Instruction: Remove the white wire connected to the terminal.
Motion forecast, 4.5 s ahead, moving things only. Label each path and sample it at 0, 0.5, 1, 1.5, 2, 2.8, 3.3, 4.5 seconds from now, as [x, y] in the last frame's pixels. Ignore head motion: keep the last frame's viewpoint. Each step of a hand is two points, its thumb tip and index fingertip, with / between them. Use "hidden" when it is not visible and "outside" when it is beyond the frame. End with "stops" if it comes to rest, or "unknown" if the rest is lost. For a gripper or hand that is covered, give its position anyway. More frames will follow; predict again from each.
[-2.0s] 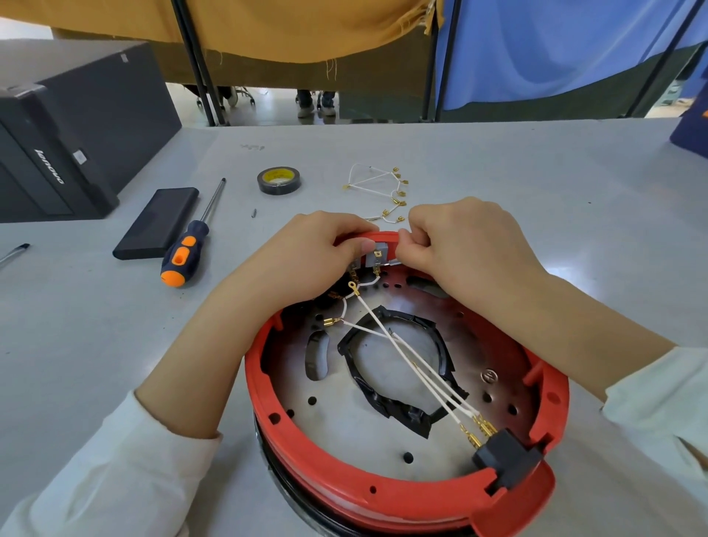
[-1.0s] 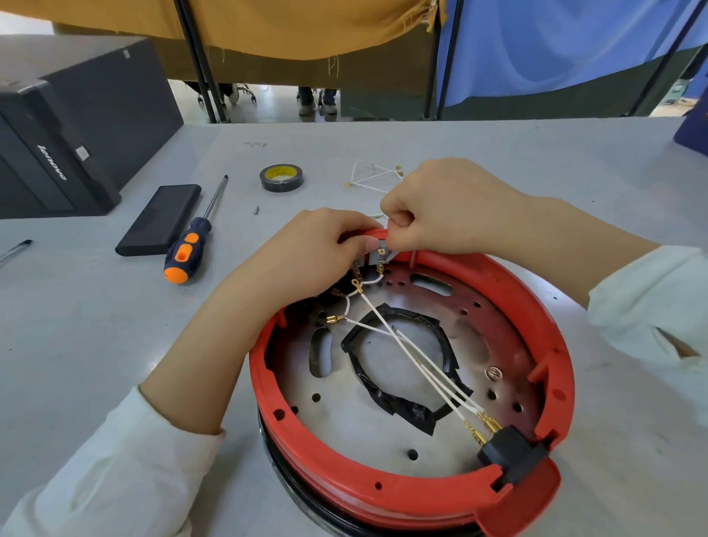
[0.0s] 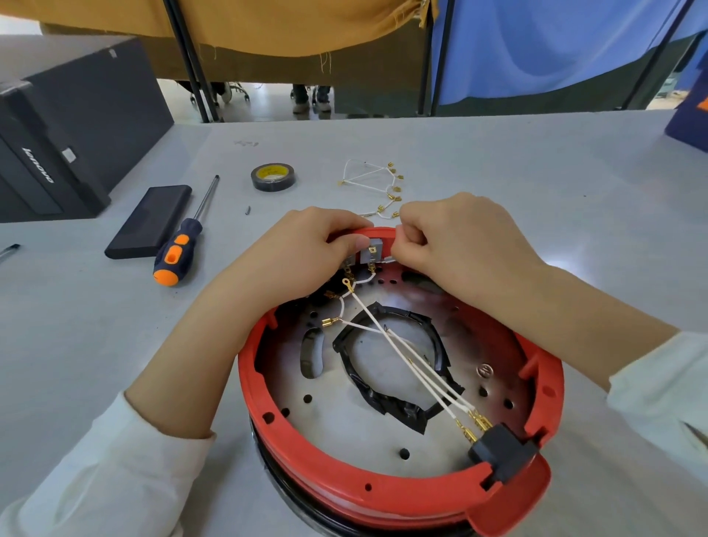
right hand: [397, 230]/[432, 244] [395, 230]/[429, 243] [396, 225]/[428, 241] [395, 235]/[426, 245] [400, 238]/[428, 247] [395, 228]/[412, 237] [382, 231]/[411, 225] [403, 226]/[427, 238]

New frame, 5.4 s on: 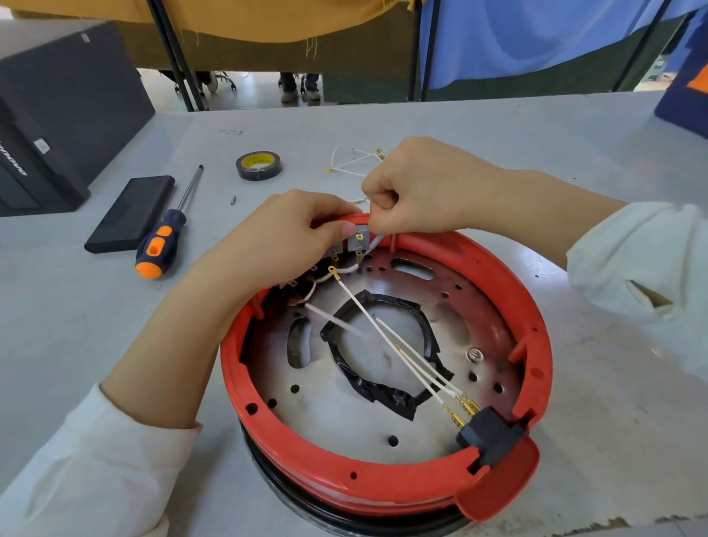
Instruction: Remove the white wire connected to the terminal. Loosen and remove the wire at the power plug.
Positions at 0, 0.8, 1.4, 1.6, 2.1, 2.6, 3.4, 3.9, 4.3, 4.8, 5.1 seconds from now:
round red appliance base: [386, 364] [386, 364] [386, 364] [386, 364] [386, 364] [394, 359] [401, 313] [421, 361] [383, 380] [398, 372] [391, 361]
slim silver precision screwdriver: [375, 242] [392, 197] [365, 235] [378, 212] [468, 119] [421, 157] [489, 172] [500, 183] [462, 196] [440, 181] [390, 162]
white jumper wire with several brass connectors: [323, 278] [323, 278] [332, 296] [344, 264] [385, 149] [366, 178] stops
left hand: [355, 216]/[370, 206] [342, 218]/[363, 208] [339, 216]/[362, 206] [343, 216]/[370, 210] [340, 217]/[361, 205] [338, 217]/[359, 206] [344, 201]/[343, 175] [354, 216]/[380, 202] [277, 246]/[305, 220] [350, 240]/[372, 201] [327, 228]/[349, 195]
right hand: [380, 214]/[407, 209] [420, 246]/[385, 253] [368, 278]/[367, 282] [385, 269]/[389, 266] [425, 177]/[434, 179] [393, 182]/[408, 178] [469, 232]/[485, 229] [471, 253]/[489, 242] [437, 254]/[464, 260] [423, 230]/[420, 221] [386, 206]/[368, 192]

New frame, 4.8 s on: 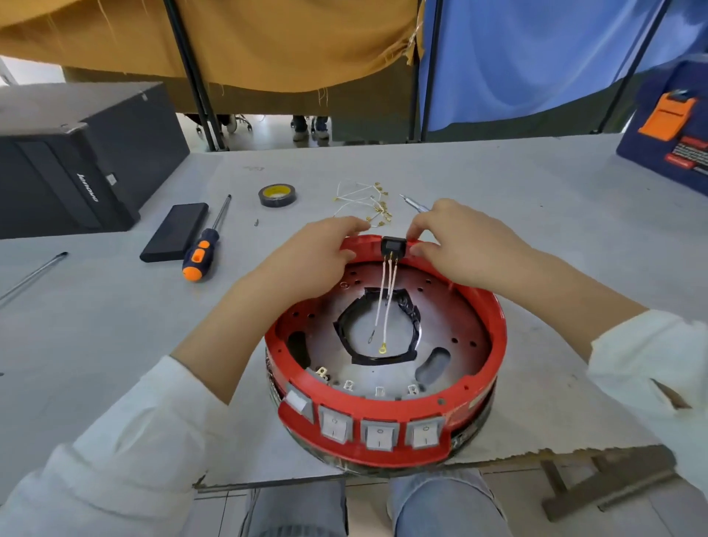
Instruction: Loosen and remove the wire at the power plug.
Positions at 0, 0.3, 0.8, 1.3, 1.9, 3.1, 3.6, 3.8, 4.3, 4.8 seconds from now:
round red appliance base: [384, 344] [379, 338] [380, 329] [378, 321] stops
slim silver precision screwdriver: [417, 205] [380, 191] [399, 228] [400, 229] [402, 231] [409, 240] [410, 240] [410, 240] [385, 242] [386, 241]
left hand: [349, 248]/[367, 220] [332, 240]/[349, 216] [361, 241]/[380, 227] [377, 247]/[382, 219] [371, 232]/[376, 220] [366, 248]/[372, 247] [367, 248]/[372, 247] [366, 249]/[373, 247] [376, 250]/[374, 247] [369, 251]/[372, 246]
right hand: [405, 241]/[404, 236] [377, 223]/[364, 213] [388, 233]/[385, 227] [381, 226]/[383, 233] [392, 233]/[393, 238] [393, 235]/[395, 244] [392, 238]/[398, 244] [385, 234]/[406, 240] [392, 217]/[419, 230] [395, 215]/[420, 229]

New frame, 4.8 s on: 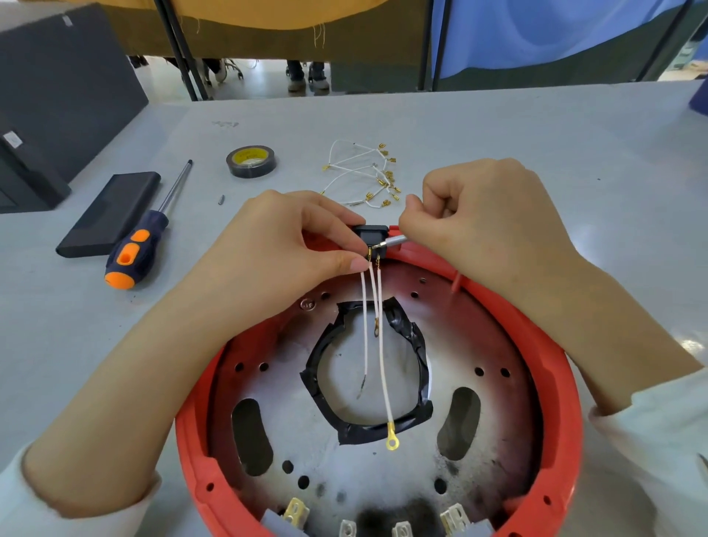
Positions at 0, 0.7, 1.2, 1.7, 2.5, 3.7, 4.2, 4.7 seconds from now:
round red appliance base: [378, 387] [378, 387] [378, 387] [378, 387] [378, 387] [407, 363] [436, 369] [444, 396]
slim silver precision screwdriver: [396, 240] [396, 240] [397, 238] [394, 242] [394, 242] [431, 238] [373, 196] [377, 176]
left hand: [369, 259]/[374, 252] [362, 255]/[373, 253] [376, 265]/[378, 255] [374, 263]/[376, 255] [374, 261]/[376, 256] [293, 238]/[298, 185] [303, 263]/[341, 232] [331, 277]/[368, 247]
right hand: [410, 202]/[448, 224] [413, 199]/[450, 221] [412, 197]/[452, 222] [409, 196]/[448, 225] [409, 203]/[451, 219] [395, 243]/[428, 244] [382, 205]/[380, 191] [357, 167]/[350, 197]

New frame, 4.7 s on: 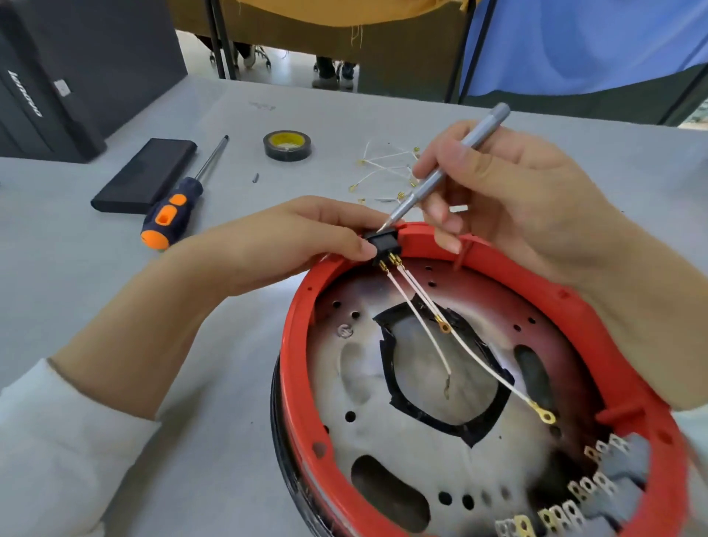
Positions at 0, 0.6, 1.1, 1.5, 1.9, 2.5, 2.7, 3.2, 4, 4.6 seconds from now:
slim silver precision screwdriver: [442, 169] [444, 185] [441, 193] [438, 194] [446, 188] [433, 194] [428, 185] [417, 177] [408, 179] [423, 188]
left hand: [370, 264]/[408, 241] [374, 249]/[420, 235] [373, 249]/[414, 232] [371, 248]/[410, 231] [375, 247]/[417, 236] stops
right hand: [425, 158]/[412, 186] [415, 173]/[415, 196] [415, 182]/[420, 193] [412, 182]/[418, 194] [419, 176]/[424, 186] [403, 186]/[411, 194] [399, 177]/[406, 197] [388, 165]/[395, 191] [386, 155]/[395, 192] [401, 172]/[399, 196]

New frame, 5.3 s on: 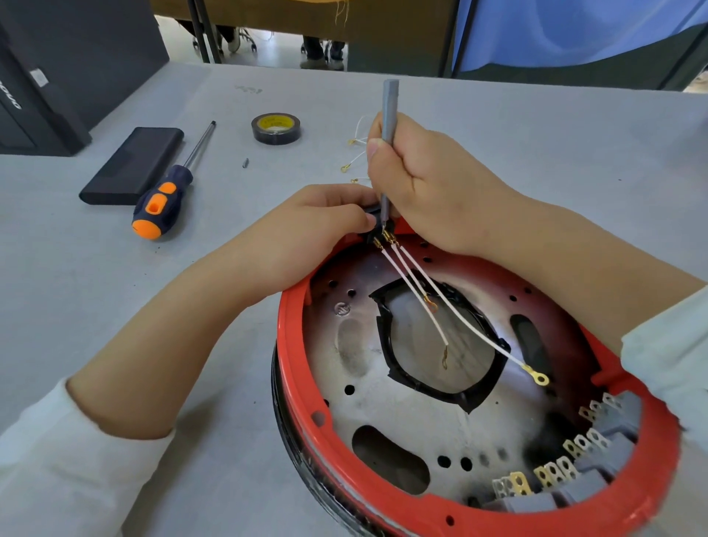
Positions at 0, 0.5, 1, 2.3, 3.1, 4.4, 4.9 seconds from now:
slim silver precision screwdriver: [387, 153] [428, 127] [494, 271] [558, 157] [452, 125] [459, 180] [457, 181]
short white wire with brass terminals: [410, 271] [410, 271] [410, 271] [487, 212] [392, 139] hidden hidden
right hand: [361, 145]/[372, 170] [401, 119]/[405, 142] [473, 292]/[472, 292] [515, 205]/[530, 175] [398, 119]/[416, 126] [410, 172]/[445, 185] [402, 175]/[444, 186]

